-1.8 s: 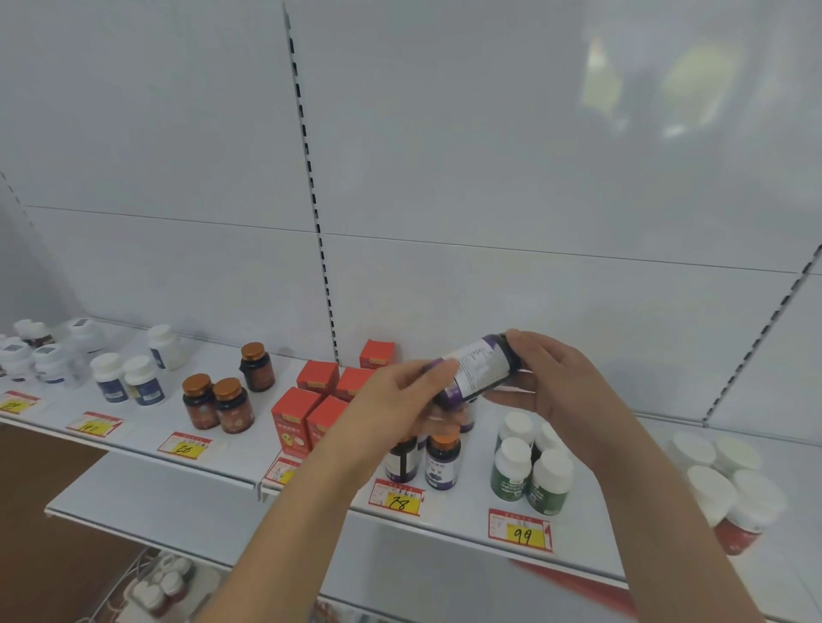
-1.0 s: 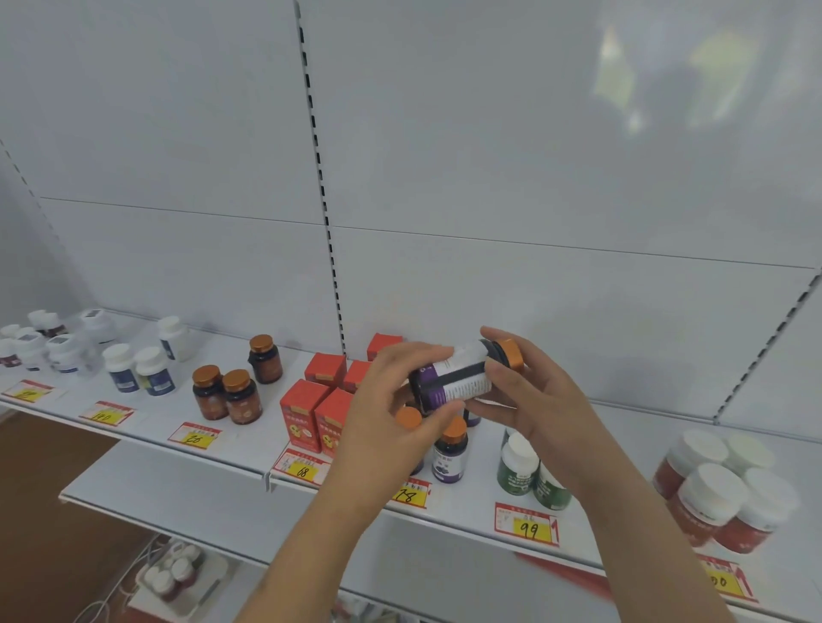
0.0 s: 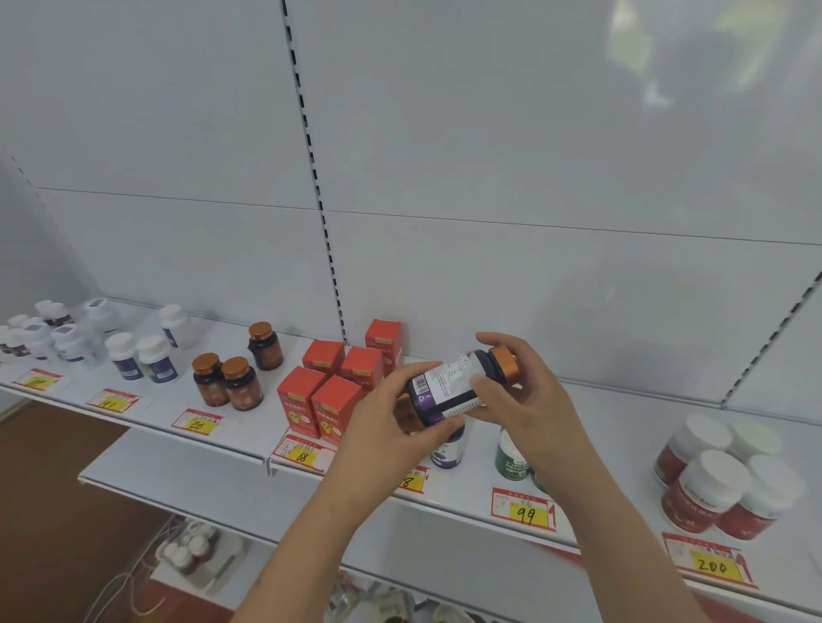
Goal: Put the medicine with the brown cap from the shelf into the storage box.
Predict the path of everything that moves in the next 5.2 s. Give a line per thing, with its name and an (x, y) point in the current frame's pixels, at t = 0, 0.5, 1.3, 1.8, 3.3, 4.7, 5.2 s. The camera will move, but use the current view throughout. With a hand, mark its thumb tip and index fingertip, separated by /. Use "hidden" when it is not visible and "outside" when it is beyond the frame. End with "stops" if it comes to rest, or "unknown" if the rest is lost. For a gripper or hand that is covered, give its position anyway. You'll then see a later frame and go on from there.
dark bottle with purple-white label and orange-brown cap: (460, 384) (312, 420) (82, 538) (184, 559) (191, 571) stops
dark bottle with purple-white label and orange-brown cap: (464, 396) (464, 396) hidden hidden hidden (467, 381) (501, 352)
left hand: (460, 427)/(446, 368) (316, 466)/(280, 408) (42, 610)/(21, 610) (160, 608)/(168, 608) (155, 591)/(146, 593) (427, 415)/(431, 381) (419, 364)/(423, 353)
right hand: (473, 373)/(478, 338) (318, 418)/(333, 364) (72, 547)/(88, 521) (176, 564)/(190, 552) (128, 563)/(140, 554) (464, 359)/(474, 330) (494, 362)/(504, 346)

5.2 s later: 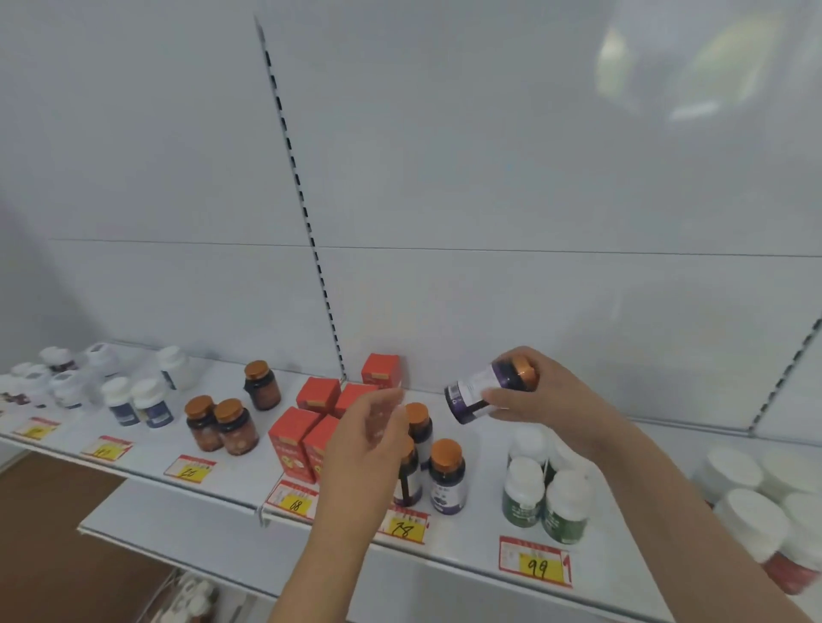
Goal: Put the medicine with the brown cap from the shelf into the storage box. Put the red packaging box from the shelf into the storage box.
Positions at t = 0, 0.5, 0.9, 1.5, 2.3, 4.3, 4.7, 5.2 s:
dark bottle with purple-white label and orange-brown cap: (489, 388) (527, 430) (533, 468) (518, 450) outside (165, 617) (180, 613) (200, 608)
left hand: (403, 404)/(407, 391) (493, 420)/(497, 423) (488, 446)/(508, 451) (489, 471)/(480, 439) outside outside outside (89, 561)/(108, 517)
right hand: (485, 397)/(496, 379) (533, 419)/(522, 394) (531, 481)/(530, 434) (536, 455)/(534, 402) (100, 613)/(119, 583) (164, 614)/(171, 612) outside/(22, 579) (2, 447)/(67, 392)

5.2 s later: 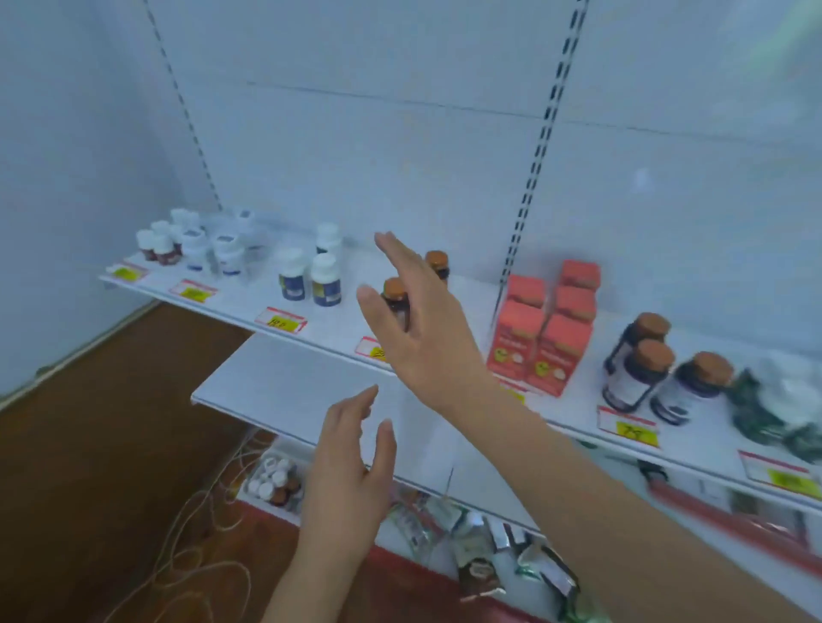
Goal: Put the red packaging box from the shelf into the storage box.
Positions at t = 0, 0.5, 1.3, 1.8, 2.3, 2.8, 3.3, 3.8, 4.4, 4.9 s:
red box with yellow cartoon: (559, 355) (559, 355) (602, 319) (592, 290) (599, 305) (578, 315) (604, 317) (573, 341) (569, 350) (566, 358)
red box with yellow cartoon: (515, 339) (515, 339) (515, 339) (515, 339) (515, 339) (515, 339) (515, 339) (515, 339) (510, 335) (511, 303)
left hand: (387, 420)/(379, 382) (591, 412)/(596, 380) (523, 344)/(539, 356) (580, 325)/(560, 271) (574, 291)/(569, 289) (644, 328)/(611, 260) (605, 360)/(574, 309) (494, 378)/(471, 349) (489, 386)/(469, 360) (472, 279)/(493, 302)
right hand: (361, 284)/(375, 238) (722, 267)/(691, 248) (617, 317)/(627, 279) (669, 262)/(623, 256) (670, 277)/(638, 248) (608, 303)/(563, 304) (646, 303)/(629, 262) (548, 342)/(580, 305) (502, 321)/(529, 297) (543, 307)/(539, 262)

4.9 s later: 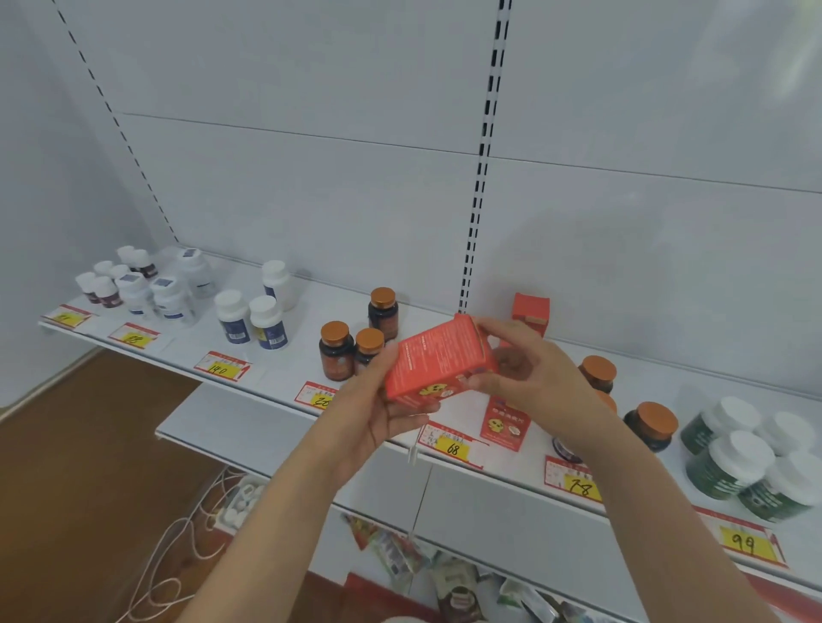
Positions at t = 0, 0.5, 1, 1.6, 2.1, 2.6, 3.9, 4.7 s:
red box with yellow cartoon: (439, 361) (478, 352) (471, 371) (457, 374) (459, 395) stops
red box with yellow cartoon: (473, 331) (473, 331) (473, 331) (473, 331) (473, 331) (464, 338) (421, 372) (444, 323)
left hand: (391, 340)/(422, 358) (423, 327)/(439, 338) (478, 408)/(459, 340) (460, 404)/(441, 353) (467, 426)/(459, 378) (430, 394)/(438, 378) (398, 344)/(438, 373) (423, 374)/(410, 310)
right hand: (462, 374)/(463, 320) (516, 349)/(509, 302) (511, 342)/(485, 337) (489, 407)/(505, 348) (498, 419)/(506, 364) (467, 341)/(466, 306) (462, 368)/(457, 306) (487, 303)/(474, 309)

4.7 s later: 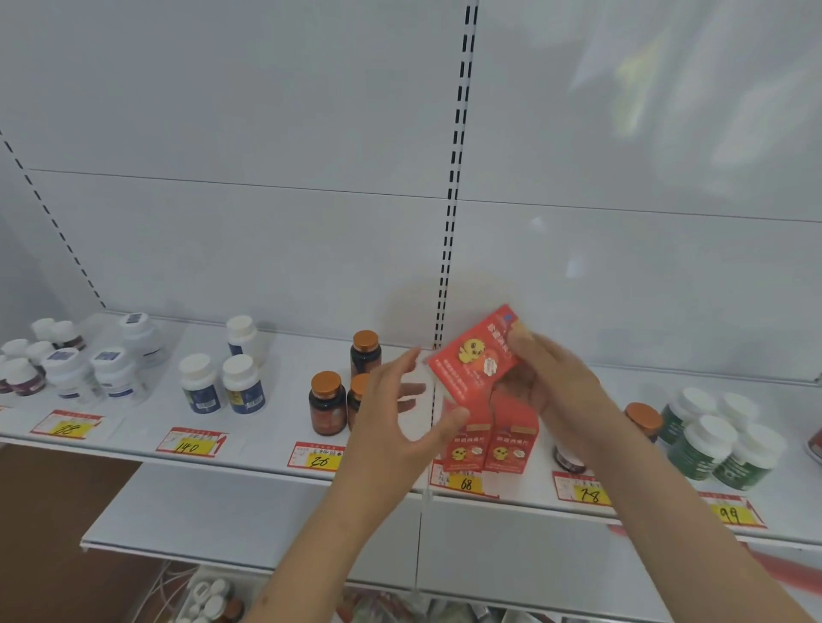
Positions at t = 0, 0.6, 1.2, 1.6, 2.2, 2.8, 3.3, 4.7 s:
red box with yellow cartoon: (477, 356) (454, 375) stops
red box with yellow cartoon: hidden hidden (504, 370) (518, 344) (541, 367) (498, 374) (532, 330) (514, 369)
red box with yellow cartoon: (510, 336) (510, 336) (510, 336) (510, 336) (510, 336) (510, 336) (510, 336) (522, 318)
left hand: (461, 410)/(424, 349) (442, 420)/(442, 397) (444, 434)/(438, 386) (458, 317)/(483, 342) (514, 369)/(495, 337) (511, 420)/(500, 344) (459, 395)/(441, 357) (462, 310)/(463, 297)
right hand: (505, 332)/(485, 339) (456, 384)/(454, 353) (498, 384)/(495, 350) (552, 353)/(548, 317) (582, 344)/(557, 325) (543, 348)/(501, 359) (533, 323)/(556, 299) (530, 324)/(523, 304)

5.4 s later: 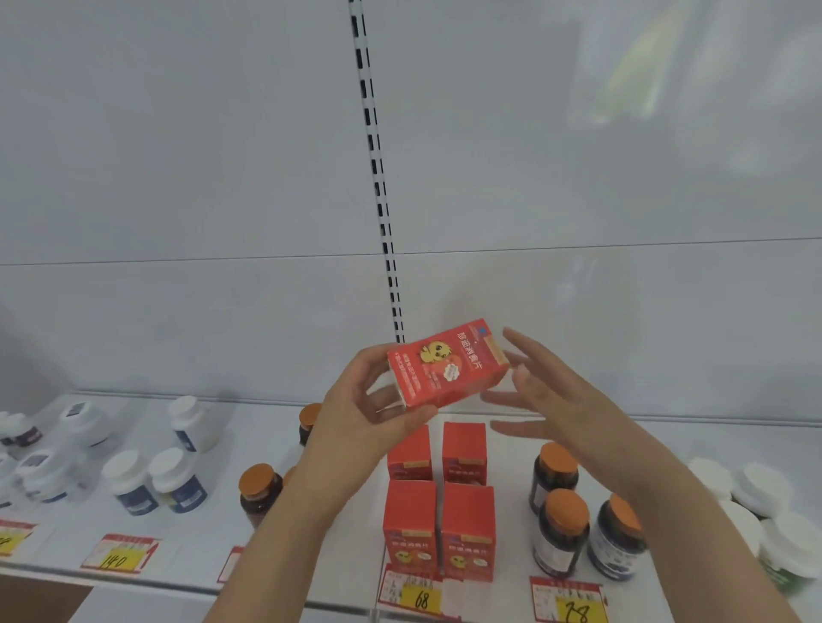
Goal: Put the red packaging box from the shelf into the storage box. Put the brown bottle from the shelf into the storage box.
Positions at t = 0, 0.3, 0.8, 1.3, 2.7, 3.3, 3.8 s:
red box with yellow cartoon: (447, 365) (480, 410) (468, 411) (470, 411) (466, 403) stops
brown bottle with orange cap: (303, 494) (303, 494) (303, 494) (303, 494) (303, 494) (278, 503) (268, 521)
left hand: (433, 403)/(413, 351) (458, 418)/(446, 376) (461, 406)/(454, 397) (488, 411)/(439, 355) (292, 541)/(307, 529) (224, 504)/(281, 551) (213, 530)/(241, 494)
right hand: (504, 366)/(497, 323) (522, 375)/(489, 368) (538, 391)/(508, 352) (511, 379)/(471, 381) (300, 420)/(308, 399) (270, 496)/(260, 468) (257, 508)/(260, 484)

